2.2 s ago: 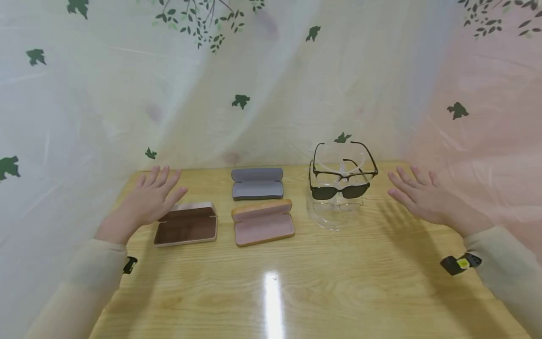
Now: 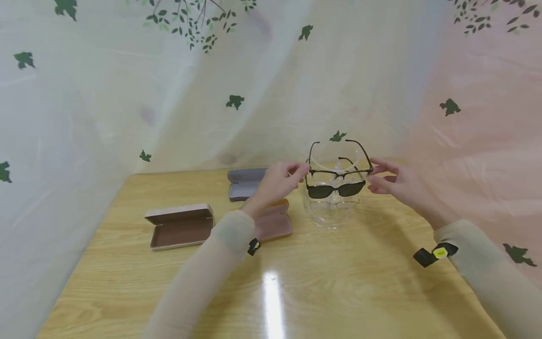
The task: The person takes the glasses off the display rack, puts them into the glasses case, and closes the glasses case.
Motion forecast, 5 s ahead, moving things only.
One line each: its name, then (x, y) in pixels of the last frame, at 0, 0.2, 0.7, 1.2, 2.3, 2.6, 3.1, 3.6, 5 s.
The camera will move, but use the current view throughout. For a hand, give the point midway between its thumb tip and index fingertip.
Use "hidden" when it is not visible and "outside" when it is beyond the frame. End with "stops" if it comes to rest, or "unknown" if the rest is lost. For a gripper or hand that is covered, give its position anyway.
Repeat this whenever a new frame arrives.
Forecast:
black-framed clear eyeglasses: (340, 174) (340, 175) (342, 174) (345, 170) (315, 189) (302, 193) (288, 201) (283, 205) (280, 203)
left hand: (310, 170) (311, 172) (314, 172) (316, 167) (280, 186) (268, 190) (254, 198) (249, 205) (247, 194)
right hand: (369, 169) (369, 168) (369, 169) (371, 165) (342, 179) (329, 184) (313, 195) (307, 201) (301, 196)

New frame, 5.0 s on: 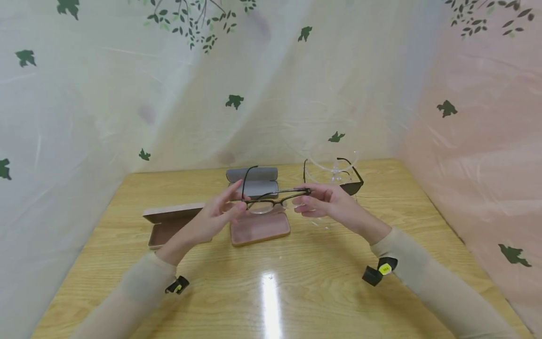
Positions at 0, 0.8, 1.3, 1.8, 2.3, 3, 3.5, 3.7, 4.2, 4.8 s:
black-framed clear eyeglasses: (278, 202) (272, 208) (271, 210) (272, 210) (267, 209) (261, 218) (259, 223) stops
left hand: (245, 193) (255, 202) (254, 209) (253, 207) (245, 206) (240, 218) (237, 226) (237, 226) (233, 223) (233, 223)
right hand: (299, 195) (294, 197) (293, 200) (294, 201) (290, 203) (288, 213) (287, 217) stops

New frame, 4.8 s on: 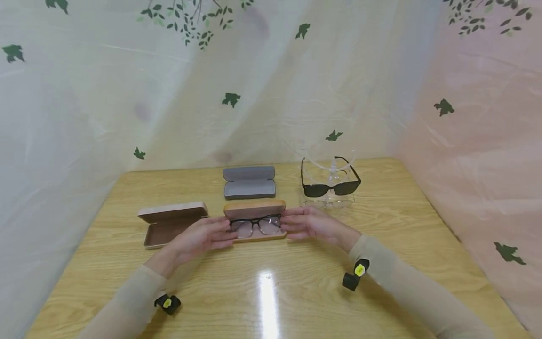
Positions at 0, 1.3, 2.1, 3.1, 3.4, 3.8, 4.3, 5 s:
left hand: (230, 222) (227, 215) (226, 211) (230, 214) (229, 215) (230, 216) (230, 219) (230, 227)

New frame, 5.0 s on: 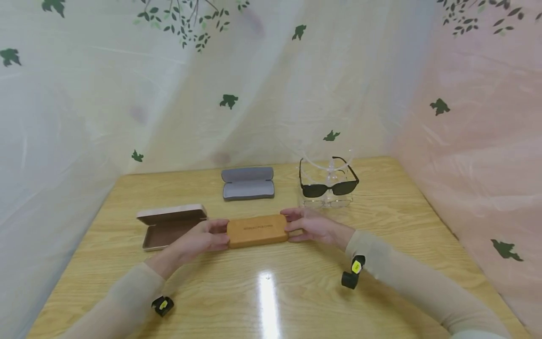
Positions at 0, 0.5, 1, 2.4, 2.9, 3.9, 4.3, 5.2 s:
black sunglasses: (329, 189) (329, 189) (329, 189) (329, 189) (330, 189) (330, 188) (330, 196) (325, 231)
left hand: (230, 229) (230, 230) (237, 216) (303, 180) (305, 182) (306, 181) (305, 187) (291, 231)
right hand: (284, 219) (284, 220) (290, 217) (358, 178) (355, 179) (354, 179) (356, 185) (348, 210)

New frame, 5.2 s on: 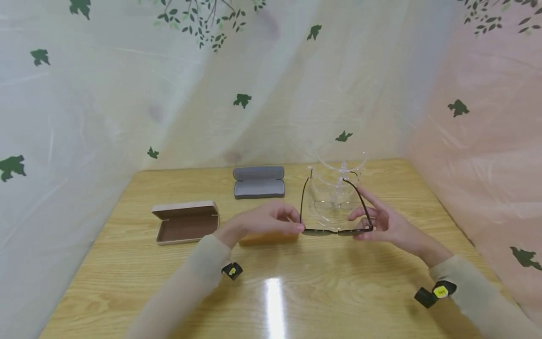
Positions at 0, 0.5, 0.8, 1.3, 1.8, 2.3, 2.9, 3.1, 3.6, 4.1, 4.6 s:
black sunglasses: (336, 232) (329, 236) (317, 231) (295, 228) (282, 226) (276, 226) (276, 227) (278, 225) (280, 231) (279, 227) (285, 231)
left hand: (302, 230) (294, 237) (284, 230) (263, 228) (251, 228) (244, 227) (246, 227) (248, 226) (251, 221) (249, 230) (251, 232)
right hand: (360, 212) (355, 213) (344, 208) (320, 207) (307, 205) (300, 204) (301, 205) (303, 205) (295, 224) (297, 221) (298, 228)

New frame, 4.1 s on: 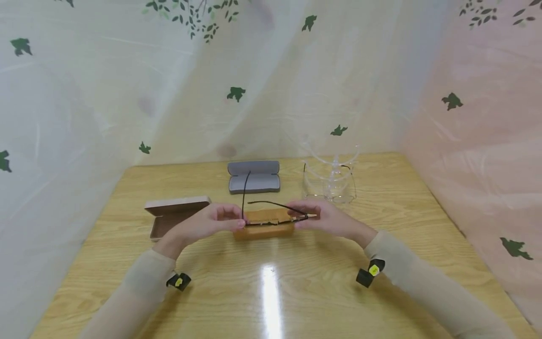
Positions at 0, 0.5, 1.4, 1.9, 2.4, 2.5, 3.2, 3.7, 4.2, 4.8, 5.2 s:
black sunglasses: (274, 222) (280, 226) (279, 212) (278, 213) (277, 214) (277, 214) (276, 214) (274, 214) (274, 214) (271, 215) (270, 211)
left hand: (244, 225) (246, 227) (247, 203) (250, 201) (250, 198) (251, 198) (250, 199) (249, 198) (250, 199) (256, 210) (254, 208)
right hand: (292, 216) (293, 223) (294, 207) (293, 207) (292, 209) (291, 209) (290, 209) (289, 210) (289, 210) (286, 207) (289, 201)

